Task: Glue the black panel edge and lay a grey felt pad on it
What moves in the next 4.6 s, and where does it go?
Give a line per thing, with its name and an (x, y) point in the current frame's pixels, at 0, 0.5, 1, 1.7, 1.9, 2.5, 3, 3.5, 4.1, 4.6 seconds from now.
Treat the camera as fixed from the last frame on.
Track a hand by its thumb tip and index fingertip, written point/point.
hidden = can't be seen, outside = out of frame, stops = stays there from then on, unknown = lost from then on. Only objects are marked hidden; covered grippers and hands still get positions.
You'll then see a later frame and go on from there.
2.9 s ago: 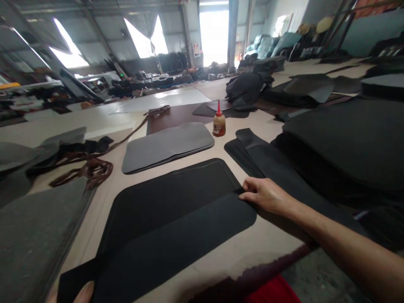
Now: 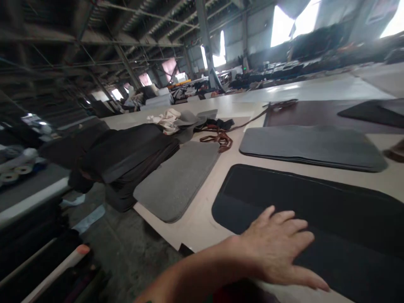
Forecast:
left hand: (332, 298)/(316, 241) (316, 296)/(308, 237) (251, 261)/(258, 216) (229, 242)/(231, 207) (230, 244)/(231, 207) (231, 244)/(231, 207) (230, 242)/(231, 206) outside outside outside

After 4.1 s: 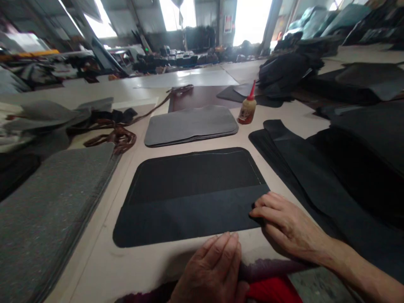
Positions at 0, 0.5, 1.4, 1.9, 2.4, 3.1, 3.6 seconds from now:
left hand: (247, 281)/(243, 246) (248, 283)/(242, 249) (239, 276)/(230, 229) (237, 275)/(235, 232) (238, 276)/(231, 229) (240, 272)/(220, 222) (247, 280)/(227, 223)
right hand: (268, 220)/(256, 222) (257, 227)/(249, 234) (283, 212)/(270, 217) (283, 218)/(275, 227) (269, 223)/(252, 224) (274, 219)/(256, 221) (239, 244)/(226, 218)

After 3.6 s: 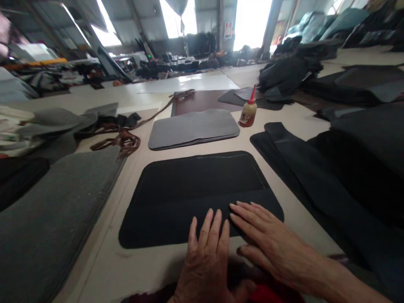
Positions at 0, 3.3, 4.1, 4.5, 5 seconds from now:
glue bottle with red nozzle: (249, 112) (179, 158) (73, 252) (60, 262) (21, 282)
left hand: (250, 281)/(230, 224) (119, 237)/(132, 222) (131, 236)/(128, 217) (128, 241)/(129, 219) (127, 239)/(132, 222)
right hand: (242, 245)/(228, 219) (210, 156)/(209, 146) (157, 207)/(159, 199) (146, 214)/(144, 209) (127, 222)/(127, 222)

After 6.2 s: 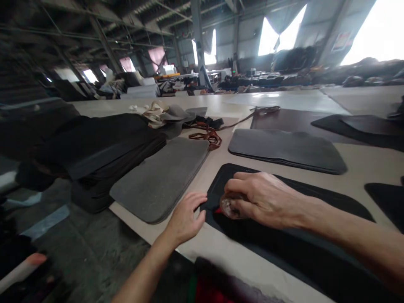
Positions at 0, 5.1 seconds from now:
left hand: (203, 211)/(211, 200) (150, 216)/(153, 218)
right hand: (237, 202)/(233, 202) (211, 206)/(211, 203)

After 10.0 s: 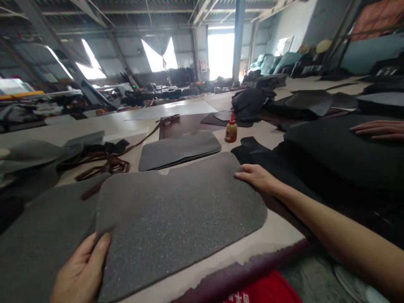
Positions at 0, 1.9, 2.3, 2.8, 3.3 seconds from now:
grey felt pad: (180, 221) (192, 216) (197, 217) (199, 207) (193, 193)
left hand: (104, 234)/(107, 233) (122, 235)/(120, 233) (124, 236)/(123, 231) (115, 238)/(119, 235) (95, 220)/(106, 216)

